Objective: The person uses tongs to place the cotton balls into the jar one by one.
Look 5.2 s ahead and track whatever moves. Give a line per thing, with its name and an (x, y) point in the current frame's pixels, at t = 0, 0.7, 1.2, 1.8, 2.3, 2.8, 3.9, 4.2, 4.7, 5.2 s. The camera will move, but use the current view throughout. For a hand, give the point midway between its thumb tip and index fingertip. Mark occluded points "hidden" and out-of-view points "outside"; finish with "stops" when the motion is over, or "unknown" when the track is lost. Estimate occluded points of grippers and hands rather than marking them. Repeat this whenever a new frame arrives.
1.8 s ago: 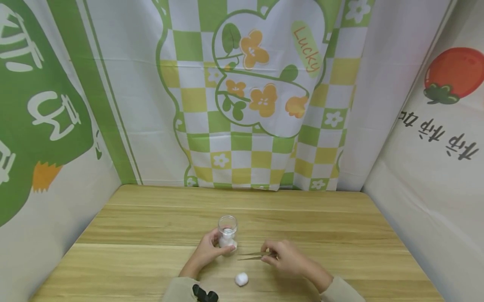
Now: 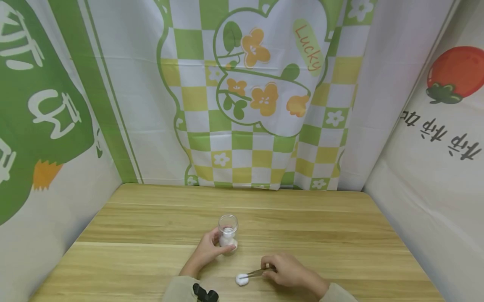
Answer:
metal tongs: (258, 272) (258, 267) (258, 261) (258, 252) (258, 240) (255, 230) (250, 219) (249, 221) (250, 221) (255, 220)
white cotton ball: (242, 279) (242, 275) (242, 267) (240, 257) (240, 243) (238, 233) (231, 220) (230, 226) (229, 234) (229, 234)
right hand: (255, 270) (256, 265) (256, 260) (256, 251) (256, 242) (253, 232) (246, 221) (246, 222) (247, 224) (251, 223)

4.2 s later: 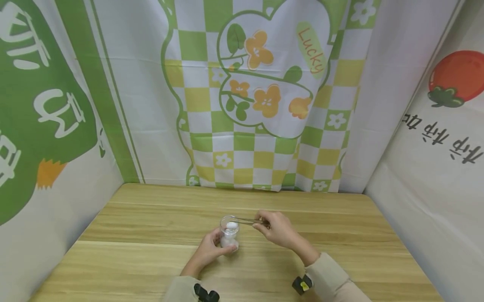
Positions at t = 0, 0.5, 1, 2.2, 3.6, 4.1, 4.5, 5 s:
metal tongs: (250, 221) (252, 221) (257, 221) (263, 231) (268, 238) (273, 239) (274, 239) (272, 243)
right hand: (248, 223) (249, 224) (252, 224) (259, 233) (262, 237) (263, 238) stops

